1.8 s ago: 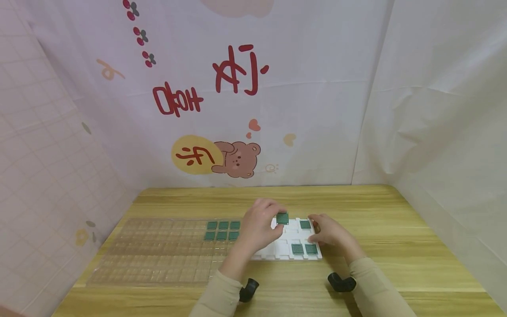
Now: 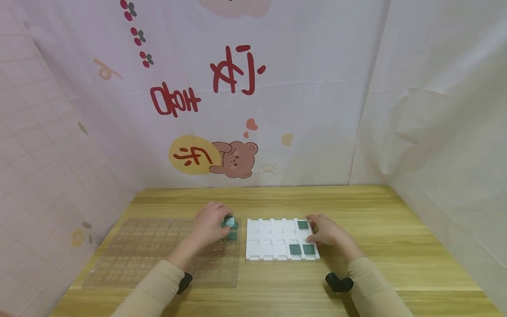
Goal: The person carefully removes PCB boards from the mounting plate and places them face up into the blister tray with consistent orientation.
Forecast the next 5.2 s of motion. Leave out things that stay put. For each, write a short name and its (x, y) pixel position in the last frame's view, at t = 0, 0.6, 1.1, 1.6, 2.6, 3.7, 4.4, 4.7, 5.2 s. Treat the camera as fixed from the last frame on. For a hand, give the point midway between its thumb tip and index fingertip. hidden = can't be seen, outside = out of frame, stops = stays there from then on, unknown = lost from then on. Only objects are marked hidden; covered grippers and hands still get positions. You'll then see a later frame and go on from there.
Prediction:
green square PCB board: (229, 222) (211, 235) (205, 246) (205, 248) (205, 248) hidden hidden hidden (205, 248)
left hand: (230, 223) (213, 238) (206, 248) (205, 251) (204, 249) (211, 243) (233, 247) (247, 248) (267, 248)

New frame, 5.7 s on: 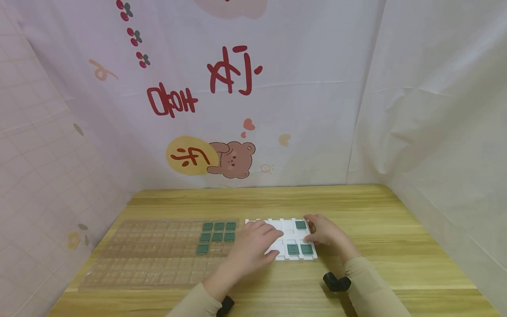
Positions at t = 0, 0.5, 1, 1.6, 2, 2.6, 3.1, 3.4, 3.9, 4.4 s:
green square PCB board: (293, 249) (293, 249) (293, 249) (293, 249) (293, 249) (296, 245) (296, 245) (296, 244) (299, 237) (301, 233)
left hand: (280, 244) (291, 245) (296, 247) (294, 244) (294, 245) (293, 249) (293, 248) (295, 247) (300, 241) (302, 237)

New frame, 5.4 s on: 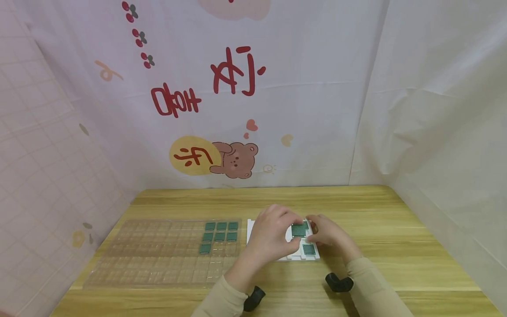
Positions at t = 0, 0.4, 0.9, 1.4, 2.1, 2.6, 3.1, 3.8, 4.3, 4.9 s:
green square PCB board: (299, 230) (292, 228) (281, 229) (268, 230) (245, 229) (232, 235) (222, 239) (218, 244) stops
left hand: (301, 233) (295, 231) (282, 230) (269, 232) (247, 231) (232, 237) (224, 242) (219, 248) stops

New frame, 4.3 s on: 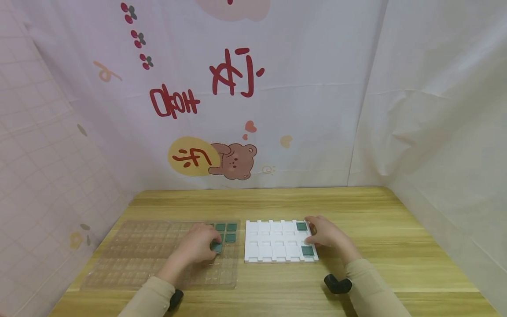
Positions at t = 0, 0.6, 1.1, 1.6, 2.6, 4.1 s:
left hand: (216, 251) (217, 252) (218, 240) (222, 242) (240, 239) (266, 231)

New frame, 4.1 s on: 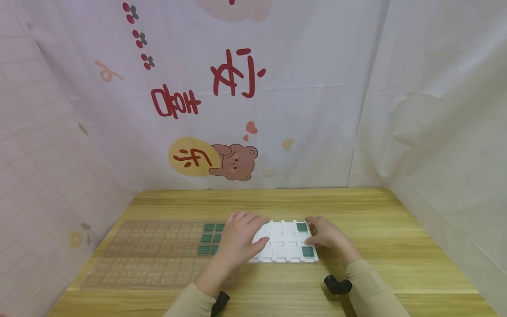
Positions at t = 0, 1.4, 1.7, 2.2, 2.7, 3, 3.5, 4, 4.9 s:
left hand: (268, 231) (304, 220) (306, 217) (306, 217) (305, 224) (305, 227) stops

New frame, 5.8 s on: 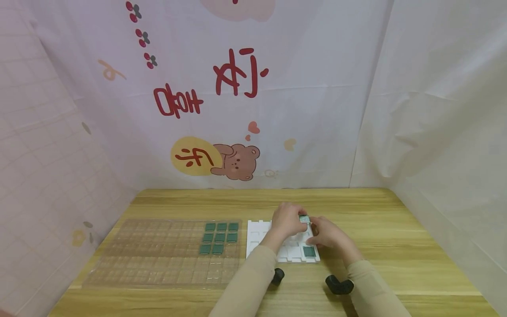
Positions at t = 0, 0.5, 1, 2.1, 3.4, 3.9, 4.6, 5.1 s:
green square PCB board: (304, 219) (305, 218) (307, 216) (307, 214) (275, 219) (261, 222) (241, 234) (233, 242)
left hand: (307, 223) (308, 220) (311, 218) (309, 216) (278, 221) (264, 224) (245, 236) (236, 245)

